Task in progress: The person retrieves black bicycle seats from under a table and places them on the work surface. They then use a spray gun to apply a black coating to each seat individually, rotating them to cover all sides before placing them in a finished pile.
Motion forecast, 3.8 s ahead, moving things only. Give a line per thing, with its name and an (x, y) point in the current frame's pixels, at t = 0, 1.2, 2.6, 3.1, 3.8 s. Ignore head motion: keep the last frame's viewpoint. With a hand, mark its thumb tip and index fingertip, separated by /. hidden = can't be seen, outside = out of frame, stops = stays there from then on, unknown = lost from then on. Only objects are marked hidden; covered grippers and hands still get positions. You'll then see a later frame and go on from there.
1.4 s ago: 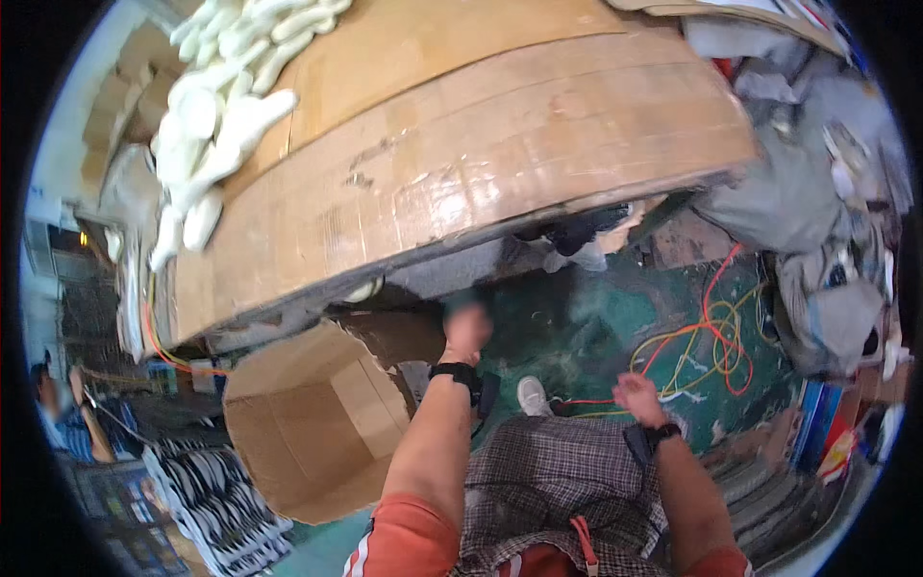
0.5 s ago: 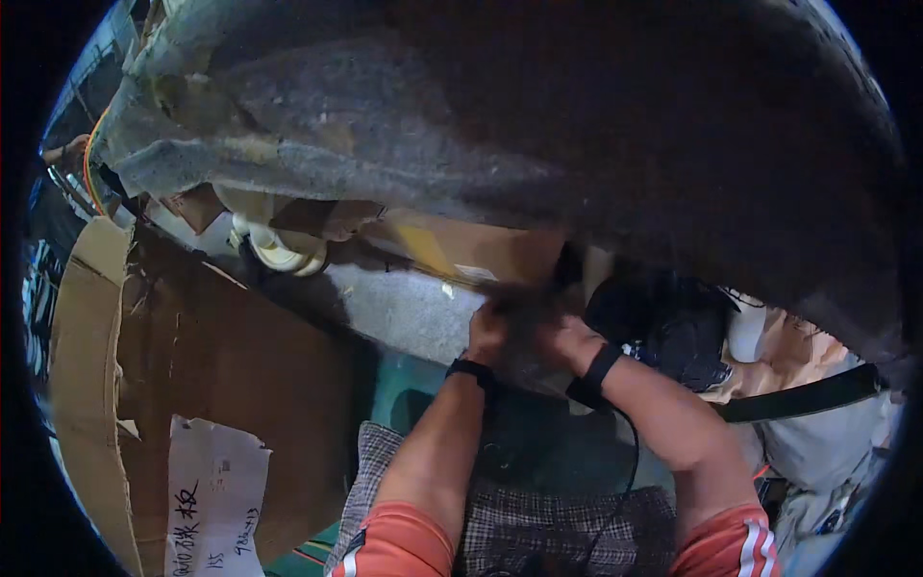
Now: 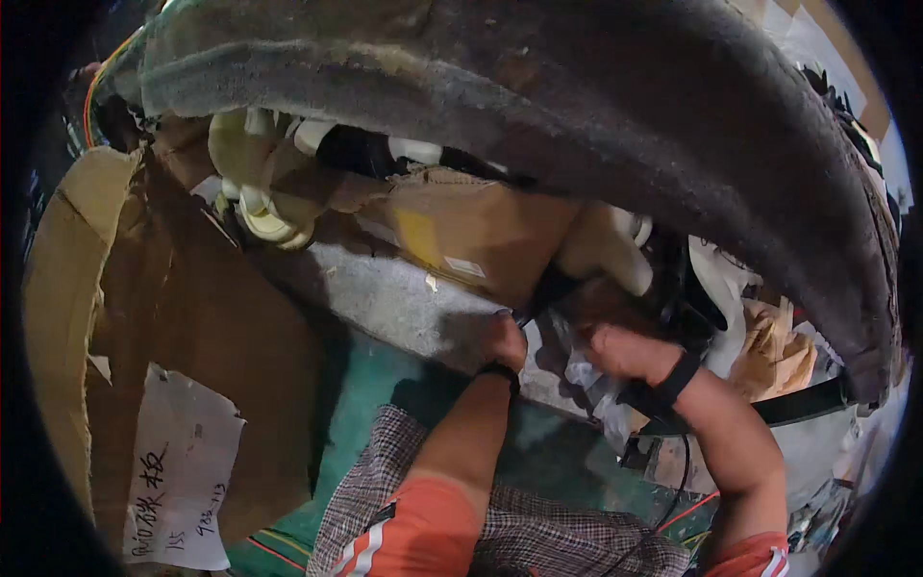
black bicycle seat: (545, 293) (467, 337) (454, 329) (421, 326) (422, 382)
black bicycle seat: hidden (564, 322) hidden (449, 323) (448, 359)
clear plastic bag of seat pads: (594, 372) (631, 332) (589, 349) (557, 346) (557, 346)
left hand: (513, 330)/(507, 324) (418, 297)/(406, 281) (449, 369)/(456, 368) (453, 372)/(456, 366) (428, 423)/(439, 388)
right hand: (593, 350)/(591, 345) (670, 295)/(670, 296) (599, 338)/(599, 326) (461, 340)/(468, 317) (432, 407)/(460, 333)

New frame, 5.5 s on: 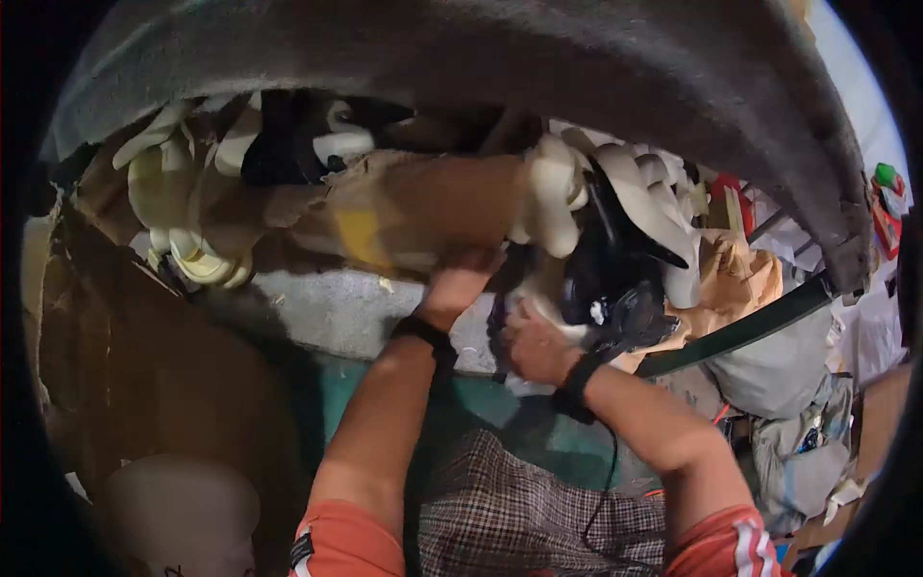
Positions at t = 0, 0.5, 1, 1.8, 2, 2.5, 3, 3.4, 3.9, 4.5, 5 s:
clear plastic bag of seat pads: (541, 310) (567, 314) (582, 309) (604, 291) (612, 293) (650, 297) (668, 291) (643, 319) stops
stack of white foam seat pads: (552, 195) (552, 195) (552, 195) (584, 164) (583, 161) (589, 163) stops
left hand: (499, 256)/(496, 245) (522, 269)/(515, 280) (553, 300)/(537, 302) (585, 304)/(569, 295) (612, 327)/(588, 305) (672, 295)/(639, 271) (655, 318)/(655, 304) (637, 311)/(633, 308) (509, 323)/(500, 311) (515, 334)/(503, 319) (507, 299)/(487, 288)
right hand: (522, 362)/(522, 350) (593, 337)/(590, 332) (563, 257)/(557, 227) (627, 210)/(618, 179) (629, 205)/(620, 172) (663, 208)/(655, 181) (548, 258)/(523, 232) (584, 200)/(574, 176) (555, 217)/(543, 172) (553, 198)/(539, 183) (560, 307)/(530, 293)

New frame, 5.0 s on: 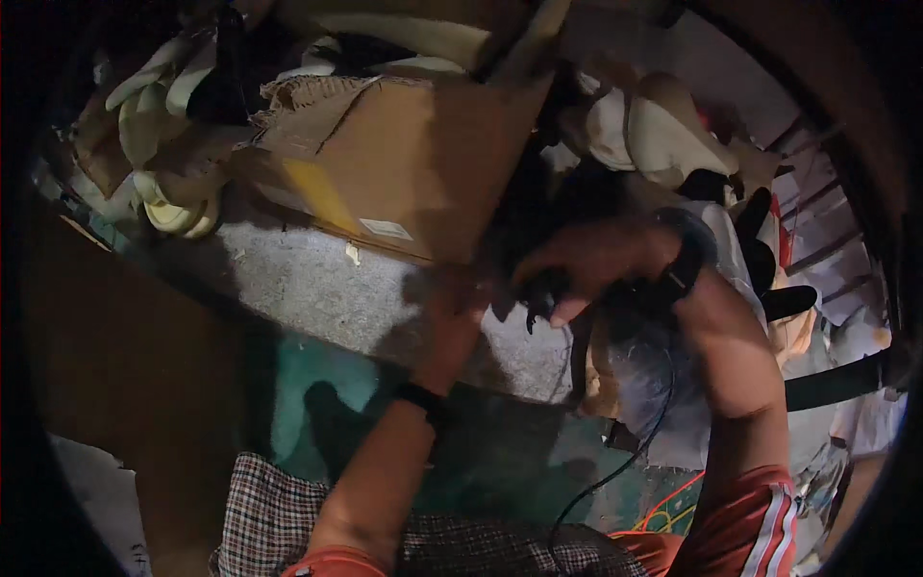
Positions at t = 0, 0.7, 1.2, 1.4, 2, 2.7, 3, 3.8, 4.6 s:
black bicycle seat: (541, 288) (519, 292) (522, 305) (525, 303) (535, 316) (524, 315) (520, 317) (519, 325) (468, 333)
left hand: (496, 294)/(477, 274) (539, 333)/(513, 287) (536, 332)/(511, 293) (539, 337)/(516, 296) (542, 337)/(519, 296) (537, 337)/(510, 298) (526, 332)/(501, 297) (523, 329)/(513, 304) (465, 338)/(450, 305)
right hand: (557, 322)/(523, 294) (546, 171)/(557, 167) (546, 198)/(557, 189) (550, 214)/(560, 204) (560, 218)/(569, 205) (547, 229)/(553, 212) (539, 226)/(544, 208) (579, 152)/(579, 133) (625, 244)/(595, 227)

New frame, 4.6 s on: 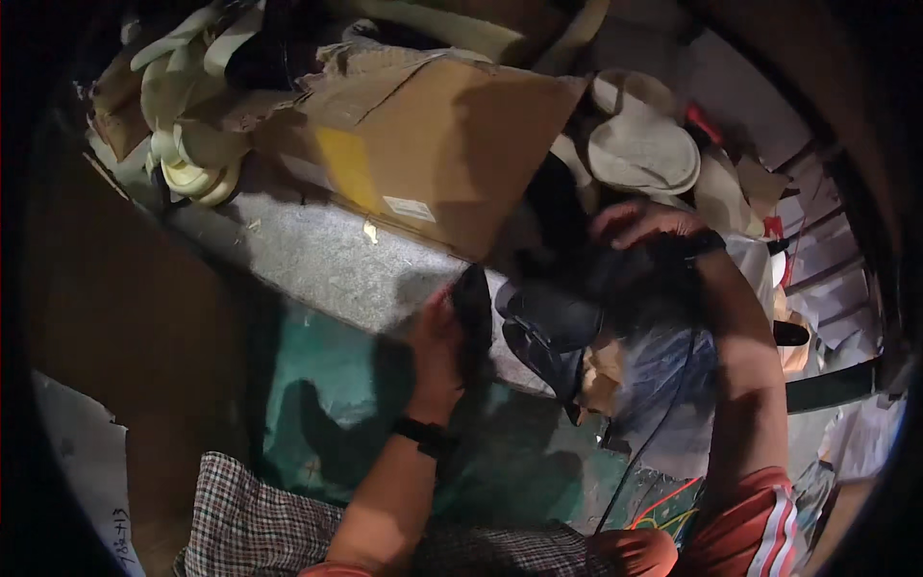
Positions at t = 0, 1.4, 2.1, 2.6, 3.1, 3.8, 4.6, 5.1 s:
black bicycle seat: (472, 317) (517, 321) (528, 312) (484, 319) (466, 312) (464, 308) (567, 346) (433, 355)
black bicycle seat: (545, 329) (545, 329) (545, 329) (545, 329) (545, 329) (545, 329) (476, 302) (433, 284)
black bicycle seat: hidden (684, 168) (646, 170) (692, 162) (718, 176) (731, 234) (759, 217) (759, 219)
left hand: (469, 322)/(455, 289) (485, 290)/(489, 288) (511, 296)/(512, 274) (460, 314)/(461, 301) (445, 313)/(454, 306) (427, 326)/(437, 320) (555, 313)/(553, 319) (398, 340)/(400, 327)
right hand: (630, 242)/(602, 224) (707, 181)/(709, 179) (664, 187)/(668, 186) (703, 177)/(707, 178) (752, 195)/(748, 200) (761, 255)/(757, 254) (789, 246)/(781, 246) (777, 249)/(769, 244)

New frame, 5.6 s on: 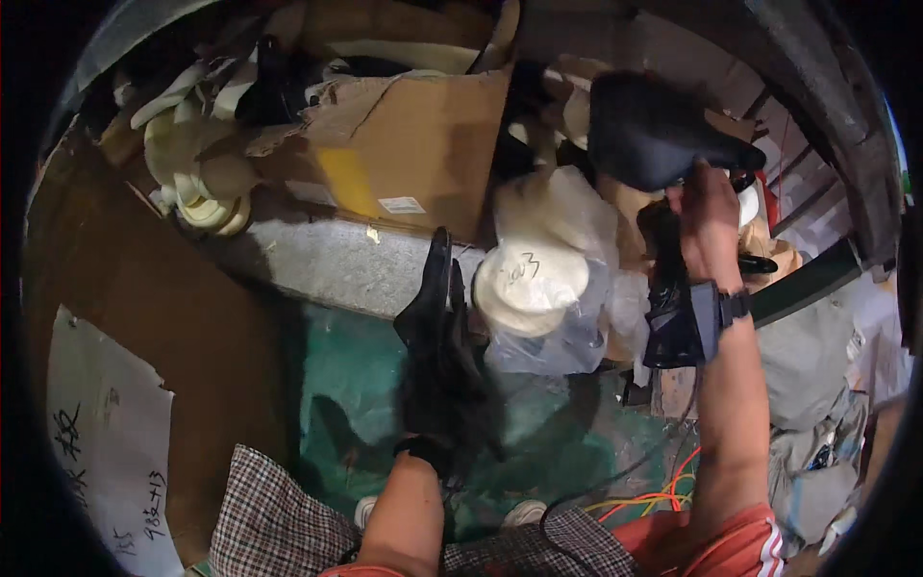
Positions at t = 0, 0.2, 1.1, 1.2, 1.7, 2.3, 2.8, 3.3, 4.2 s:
black bicycle seat: (440, 401) (442, 404) (408, 393) (414, 389) (379, 377) (386, 380) (379, 380) (381, 381) (372, 379)
black bicycle seat: (428, 306) (431, 308) (422, 274) (432, 277) (359, 263) (361, 271) (356, 271) (359, 271) (343, 276)
black bicycle seat: (656, 133) (672, 300) (449, 363) (451, 354) (427, 381) (440, 386) (432, 390) (428, 389) (437, 390)
clear plastic bag of seat pads: (545, 271) (545, 271) (545, 271) (545, 271) (567, 249) (615, 223) hidden hidden (561, 207)
left hand: (448, 364)/(456, 354) (453, 361)/(462, 350) (419, 333)/(430, 311) (421, 334)/(428, 311) (402, 330)/(405, 316) (402, 324)/(411, 318) (387, 330)/(395, 320) (386, 334)/(398, 320) (383, 326)/(394, 312)
right hand: (699, 164)/(686, 174) (710, 281)/(712, 295) (481, 368)/(484, 356) (478, 368)/(477, 355) (548, 308)/(548, 265) (653, 222)/(655, 212) unknown

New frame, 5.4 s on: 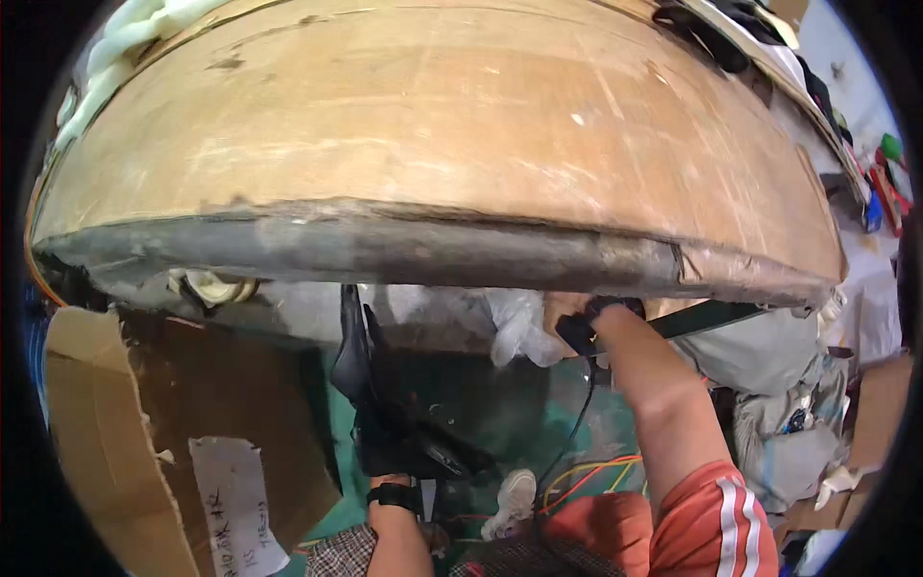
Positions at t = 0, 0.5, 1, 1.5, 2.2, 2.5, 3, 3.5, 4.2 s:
black bicycle seat: (392, 444) (423, 535) outside (675, 32) (675, 32) (675, 32) (675, 32) hidden hidden
black bicycle seat: (353, 358) (349, 443) outside outside outside outside outside hidden hidden
black bicycle seat: (450, 454) (466, 538) (505, 214) outside outside outside outside hidden hidden
left hand: (394, 407)/(392, 400) (328, 519)/(328, 504) unknown
right hand: (556, 279)/(562, 272) (517, 472)/(517, 470) (611, 515)/(609, 509) (684, 559)/(678, 557) (712, 522)/(704, 522) (749, 482)/(744, 482) (823, 306)/(817, 312) outside outside

